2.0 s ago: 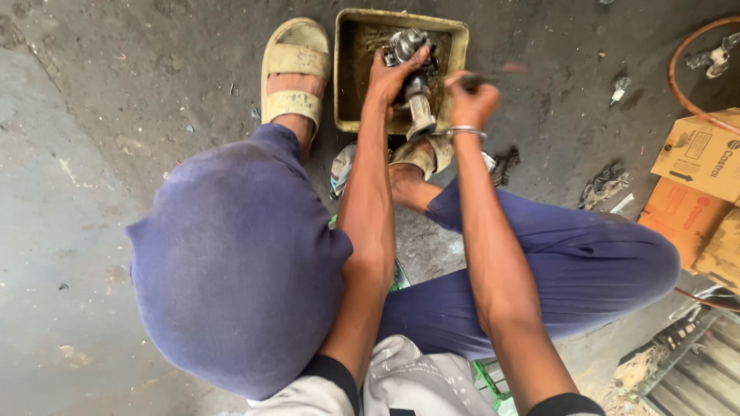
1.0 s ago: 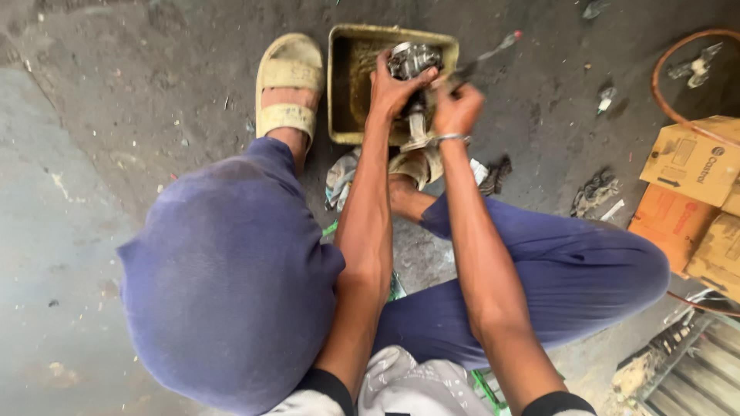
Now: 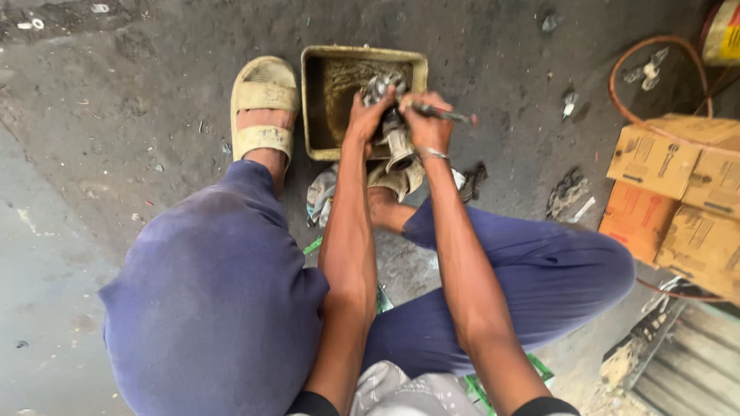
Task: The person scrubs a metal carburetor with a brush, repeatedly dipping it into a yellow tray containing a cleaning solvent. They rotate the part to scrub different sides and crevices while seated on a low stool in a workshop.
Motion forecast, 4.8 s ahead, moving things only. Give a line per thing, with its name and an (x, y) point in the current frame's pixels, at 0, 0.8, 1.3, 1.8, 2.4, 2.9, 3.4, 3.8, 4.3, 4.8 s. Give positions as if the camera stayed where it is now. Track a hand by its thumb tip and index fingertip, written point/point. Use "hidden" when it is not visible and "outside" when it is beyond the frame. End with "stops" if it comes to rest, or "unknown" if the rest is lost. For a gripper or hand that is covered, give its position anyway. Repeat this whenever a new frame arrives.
metal carburetor: (388, 110) (386, 114) (390, 111) (393, 116) (406, 103) (411, 98) (414, 91) (406, 86) (404, 71) (402, 72)
paintbrush with red-tipped handle: (432, 111) (443, 92) (430, 88) (467, 90) (479, 67) (476, 80) (488, 77) (448, 64) (463, 79) (462, 79)
left hand: (401, 79)/(362, 84) (397, 72)/(350, 82) (409, 71)/(352, 78) (418, 87)/(359, 89) (430, 107)/(402, 52) (433, 121)/(417, 40) (439, 112)/(410, 31) (437, 101)/(396, 35) (410, 90)/(384, 25) (419, 92)/(376, 33)
right hand: (404, 101)/(404, 100) (410, 97)/(417, 94) (411, 92)/(423, 98) (428, 85)/(431, 83) (438, 82)/(438, 85) (439, 90)/(442, 87) (455, 87)/(456, 85) (438, 73)/(435, 73) (428, 83)/(431, 78) (431, 80)/(433, 77)

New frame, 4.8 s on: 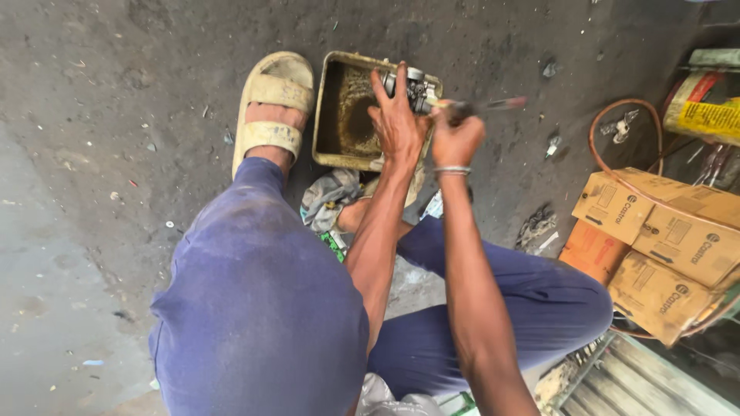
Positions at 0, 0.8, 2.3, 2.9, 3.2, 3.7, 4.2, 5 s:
metal carburetor: (419, 94) (424, 96) (430, 96) (435, 98) (435, 97) (432, 95) stops
paintbrush with red-tipped handle: (469, 109) (480, 82) (488, 129) (484, 136) (491, 130) (492, 140) (527, 139) (498, 134)
left hand: (430, 115)/(401, 52) (432, 118)/(412, 53) (439, 123)/(420, 57) (443, 118)/(430, 59) (444, 119)/(433, 62) (442, 125)/(437, 66) (442, 123)/(439, 62) (443, 119)/(428, 58)
right hand: (440, 104)/(443, 101) (446, 96)/(446, 98) (458, 113)/(466, 104) (457, 113)/(461, 109) (457, 112)/(465, 108) (458, 117)/(462, 112) (492, 103)/(500, 100) (459, 113)/(464, 105)

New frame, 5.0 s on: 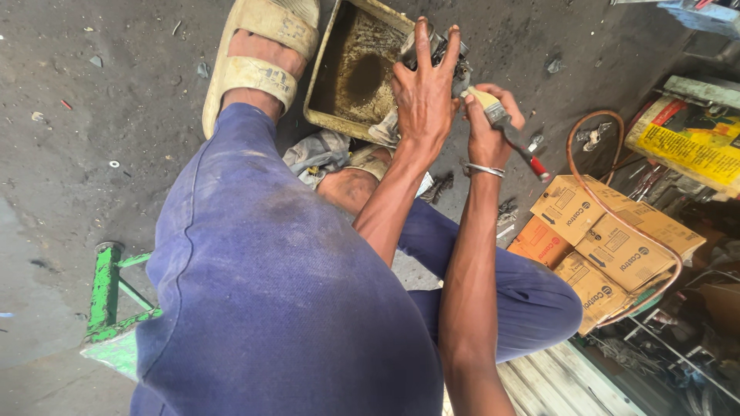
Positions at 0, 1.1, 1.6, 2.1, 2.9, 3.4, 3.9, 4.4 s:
metal carburetor: (445, 65) (442, 61) (446, 70) (451, 81) stops
paintbrush with red-tipped handle: (504, 127) (503, 132) (510, 129) (517, 112) (494, 124) (495, 117) (506, 115) (519, 124)
left hand: (448, 98)/(452, 27) (431, 85)/(453, 30) (443, 109)/(452, 42) (445, 122)/(467, 42) (443, 121)/(464, 44) (443, 119)/(466, 50) (436, 122)/(470, 60) (447, 120)/(471, 35)

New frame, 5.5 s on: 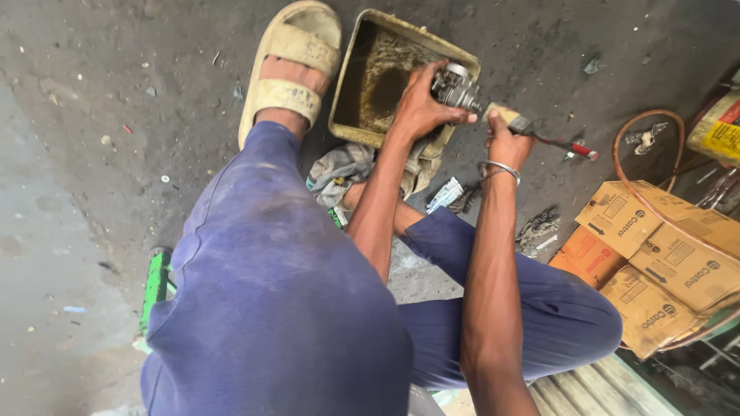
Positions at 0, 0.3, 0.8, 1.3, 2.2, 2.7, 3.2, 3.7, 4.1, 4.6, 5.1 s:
metal carburetor: (456, 90) (448, 75) (500, 114) (523, 113) (489, 106) (479, 104) (455, 75) (438, 59) (444, 74) (456, 94) (457, 100)
paintbrush with red-tipped handle: (532, 131) (489, 136) (430, 117) (426, 110) (401, 122) (407, 148) (461, 150) (527, 152) (580, 120) (581, 93) (544, 117)
left hand: (486, 117)/(452, 43) (485, 83)/(418, 50) (541, 114)/(500, 63) (566, 114)/(539, 49) (522, 109)/(494, 54) (501, 82)/(473, 48) (442, 48)/(431, 32) (404, 37)/(395, 20) (439, 54)/(411, 34) (476, 105)/(457, 55) (469, 109)/(459, 60)
right hand: (493, 111)/(499, 109) (453, 111)/(461, 103) (457, 107)/(447, 101) (405, 88)/(412, 77) (392, 104)/(395, 92) (402, 135)/(406, 125) (460, 150)/(467, 141) (534, 159)/(539, 144) (553, 136)/(546, 131) (530, 94)/(536, 87) (487, 106)/(508, 99)

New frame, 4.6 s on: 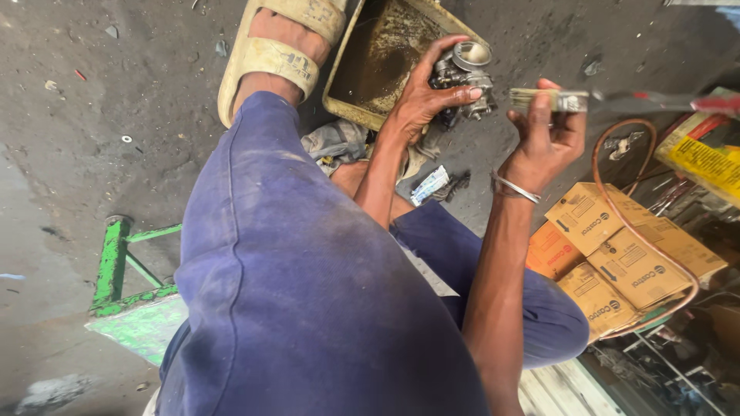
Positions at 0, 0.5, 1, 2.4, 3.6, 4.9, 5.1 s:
metal carburetor: (462, 83) (463, 90) (457, 81) (449, 75) (458, 71) (444, 74) (446, 78)
paintbrush with red-tipped handle: (592, 102) (551, 122) (550, 116) (540, 134) (526, 126) (519, 133) (527, 131)
left hand: (482, 99)/(469, 40) (475, 101)/(470, 46) (481, 101)/(464, 37) (470, 89)/(448, 34) (479, 99)/(462, 36) (458, 60)/(434, 24) (461, 59)/(437, 28)
right hand: (540, 96)/(546, 88) (495, 102)/(517, 97) (488, 100)/(503, 100) (496, 106)/(505, 97) (489, 107)/(494, 105) (480, 103)/(485, 97) (492, 100)/(499, 89)

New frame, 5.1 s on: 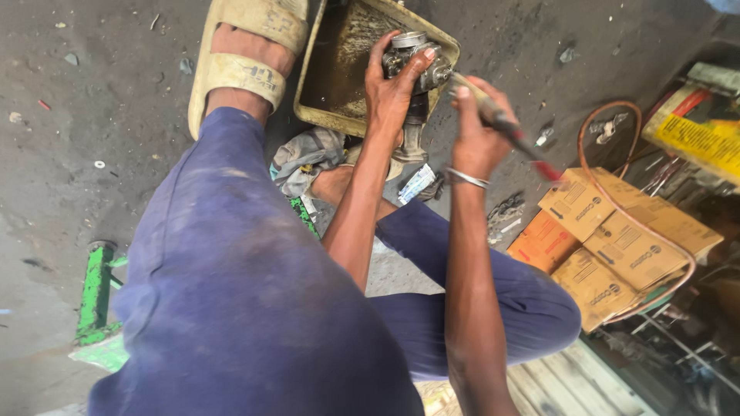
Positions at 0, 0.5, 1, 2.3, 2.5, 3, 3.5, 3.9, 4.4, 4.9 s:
metal carburetor: (416, 76) (419, 77) (423, 80) (430, 86) (419, 70) (420, 73) (450, 80) (449, 85) (435, 84) (430, 77)
paintbrush with red-tipped handle: (502, 122) (480, 127) (485, 123) (488, 129) (472, 123) (479, 124) (518, 134) (524, 133) (521, 130) (498, 124)
left hand: (429, 56)/(403, 27) (406, 42)/(389, 29) (417, 48)/(393, 43) (424, 50)/(409, 45) (420, 47)/(388, 37) (430, 49)/(394, 39) (413, 22)/(438, 20) (445, 31)/(429, 38) (417, 40)/(404, 48) (416, 53)/(389, 53)
right hand: (464, 94)/(470, 83) (459, 89)/(465, 74) (452, 96)/(460, 84) (450, 102)/(450, 96) (437, 102)/(434, 98) (437, 102)/(437, 96) (480, 102)/(488, 88) (478, 108)/(485, 98) (491, 92)/(499, 85) (462, 96)/(466, 90)

